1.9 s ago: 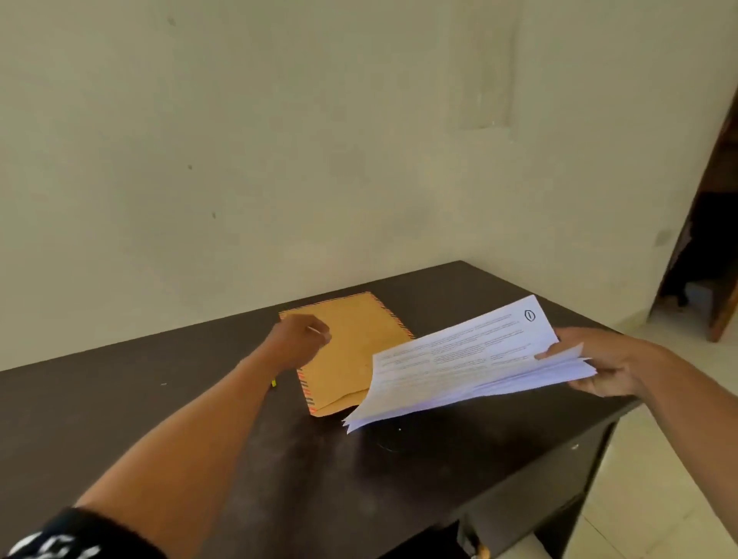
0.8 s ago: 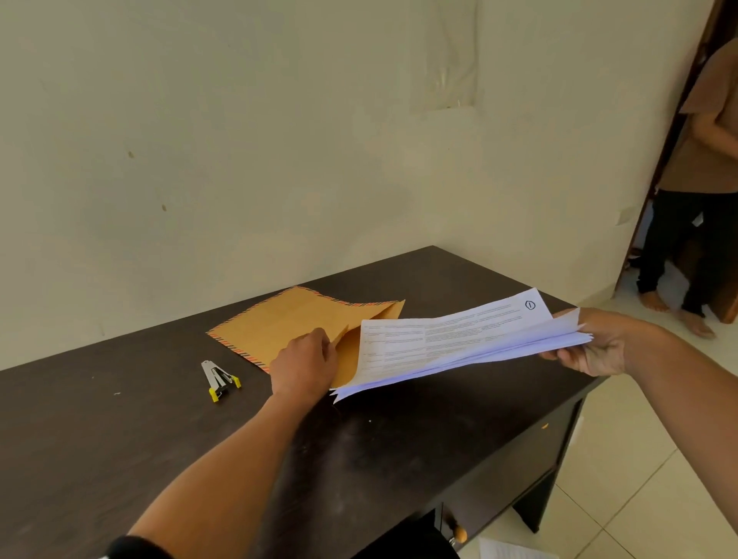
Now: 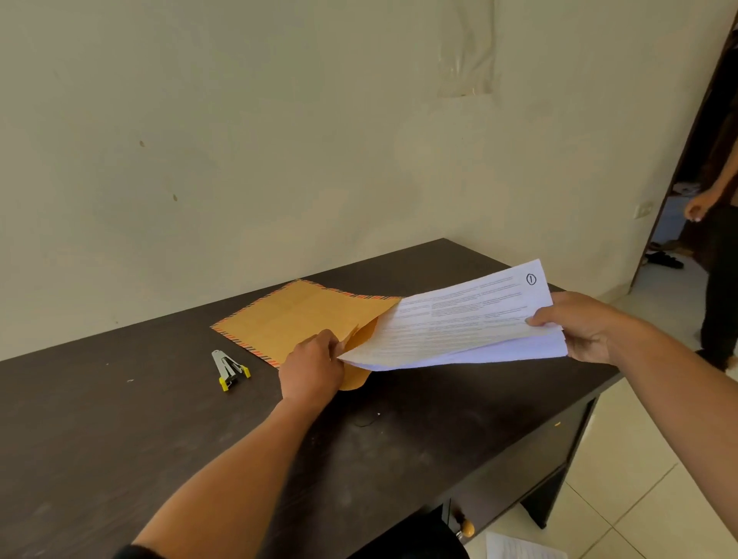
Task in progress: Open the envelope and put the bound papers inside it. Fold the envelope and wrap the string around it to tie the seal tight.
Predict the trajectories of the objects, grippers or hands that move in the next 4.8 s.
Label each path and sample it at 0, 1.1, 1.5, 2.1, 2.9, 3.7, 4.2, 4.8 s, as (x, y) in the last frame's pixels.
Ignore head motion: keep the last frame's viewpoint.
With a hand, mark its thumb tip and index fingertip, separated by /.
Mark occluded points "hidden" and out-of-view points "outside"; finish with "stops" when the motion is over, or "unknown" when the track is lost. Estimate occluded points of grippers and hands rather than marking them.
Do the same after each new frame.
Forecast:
brown airmail envelope: (306, 325) (308, 320) (313, 321) (318, 322) (310, 333) (311, 335) (396, 347) (428, 379)
bound white printed papers: (461, 325) (387, 343) (376, 343) (360, 357) hidden hidden hidden hidden
left hand: (339, 343)/(339, 345) (351, 338)/(349, 342) (350, 337)/(349, 341) (351, 343)/(350, 345) (343, 409)/(329, 384) (313, 396)/(309, 395) (305, 374)/(304, 365) (314, 374)/(322, 366)
right hand: (532, 326)/(514, 309) (416, 323)/(405, 324) (403, 332)/(409, 330) (389, 347)/(379, 342) (406, 378)/(387, 369) (371, 365)/(368, 358) (361, 398)/(375, 387) (329, 393)/(353, 363)

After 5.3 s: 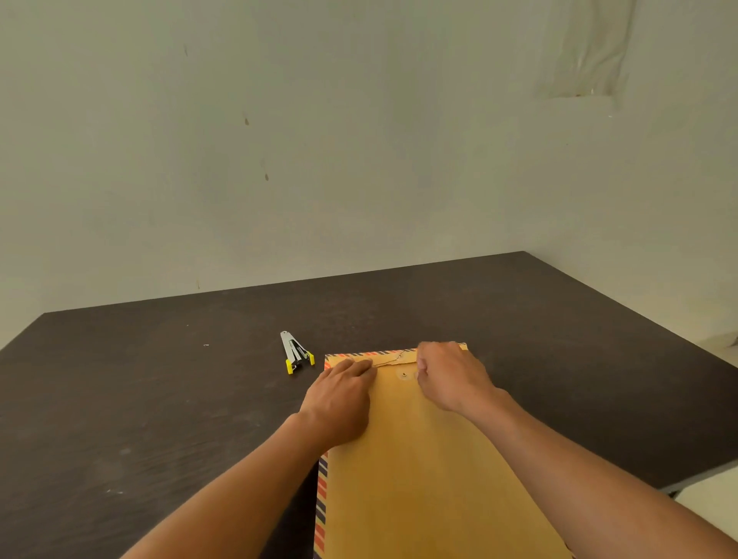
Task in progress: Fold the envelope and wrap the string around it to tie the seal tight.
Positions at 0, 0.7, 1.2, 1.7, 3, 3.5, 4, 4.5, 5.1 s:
left hand: (365, 388)/(376, 358) (370, 383)/(359, 345) (370, 382)/(361, 354) (371, 383)/(355, 342) (373, 382)/(358, 360) (376, 371)/(383, 347) (385, 372)/(392, 359) (394, 374)/(392, 360) (403, 361)/(392, 361)
right hand: (426, 369)/(423, 370) (386, 357)/(383, 362) (376, 359)/(374, 356) (379, 356)/(374, 365) (385, 341)/(400, 370) (423, 365)/(417, 359) (406, 385)/(401, 392) (426, 383)/(432, 394) (416, 391)/(418, 401)

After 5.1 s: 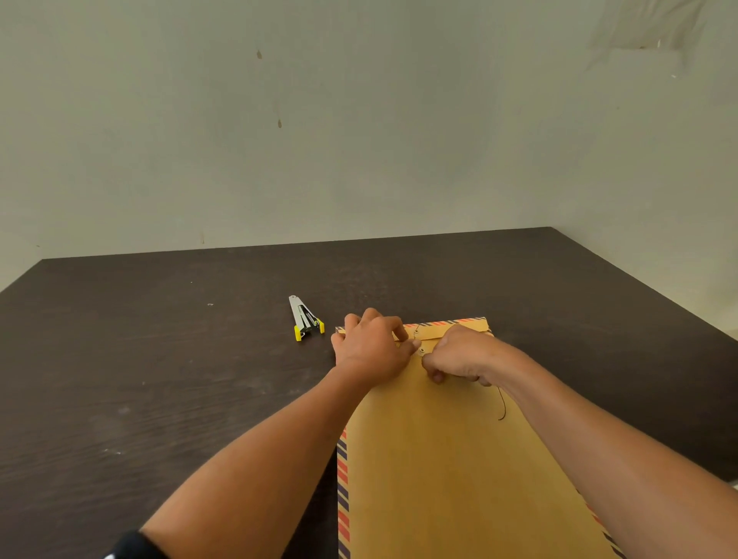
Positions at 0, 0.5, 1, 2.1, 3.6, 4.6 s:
brown airmail envelope: (444, 440) (443, 441) (440, 436) (441, 425) stops
left hand: (419, 336)/(406, 335) (417, 336)/(406, 335) (412, 341)/(405, 334) (392, 342)/(399, 337) (396, 347)/(403, 321) (399, 346)/(406, 321)
right hand: (432, 369)/(434, 379) (420, 366)/(423, 381) (457, 353)/(459, 357) (425, 321)/(434, 326) (412, 316)/(420, 317) (403, 317)/(411, 317)

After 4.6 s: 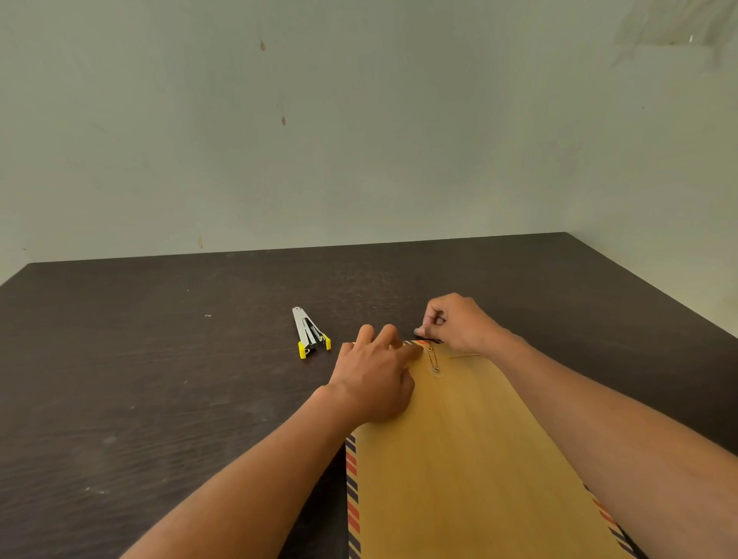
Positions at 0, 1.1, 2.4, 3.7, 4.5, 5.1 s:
left hand: (413, 366)/(419, 338) (399, 361)/(391, 341) (399, 360)/(395, 344) (400, 363)/(394, 339) stops
right hand: (416, 331)/(424, 332) (427, 380)/(426, 390) (459, 347)/(477, 358) (411, 340)/(400, 334) (440, 336)/(437, 327) (419, 334)/(418, 329)

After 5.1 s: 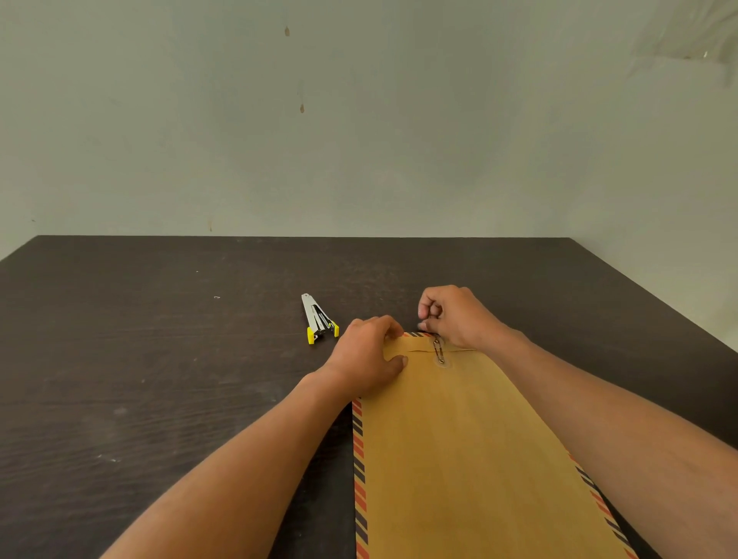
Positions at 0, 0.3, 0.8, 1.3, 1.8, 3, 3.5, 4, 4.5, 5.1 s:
brown airmail envelope: (461, 447) (461, 448) (462, 449) (460, 447) (461, 445) (458, 461) (471, 433) (394, 357) (424, 308) (422, 302)
left hand: (407, 353)/(402, 326) (406, 358)/(390, 312) (408, 357)/(391, 311) (407, 357)/(393, 312) (406, 358)/(392, 312) (394, 447)/(391, 423) (455, 386)/(417, 384) (642, 531)/(507, 293) (348, 223)/(343, 215) (316, 282)/(282, 250)
right hand: (425, 327)/(425, 321) (417, 333)/(416, 327) (439, 353)/(434, 346) (442, 334)/(442, 313) (425, 331)/(416, 322) (535, 421)/(551, 417) (554, 329)/(553, 323) (532, 257)/(518, 240) (535, 201)/(553, 174) (558, 272)/(556, 265)

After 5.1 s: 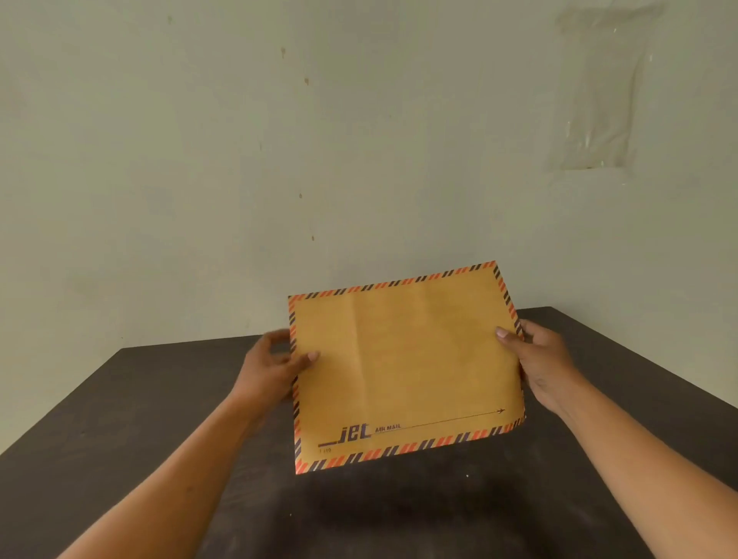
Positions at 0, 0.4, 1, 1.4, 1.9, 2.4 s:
brown airmail envelope: (404, 367) (413, 335) (417, 361) (416, 357) (416, 351) (416, 351)
silver and yellow stapler: (330, 396) (330, 396) (330, 396) (330, 396) (332, 385) (316, 350)
left hand: (320, 354)/(298, 336) (334, 325)/(329, 319) (360, 351)/(354, 346) (351, 350)/(334, 343) (336, 382)/(321, 375) (320, 353)/(309, 350)
right hand: (497, 332)/(494, 327) (478, 300)/(487, 286) (469, 334)/(471, 330) (429, 342)/(433, 330) (384, 371)/(390, 359) (381, 366)/(386, 355)

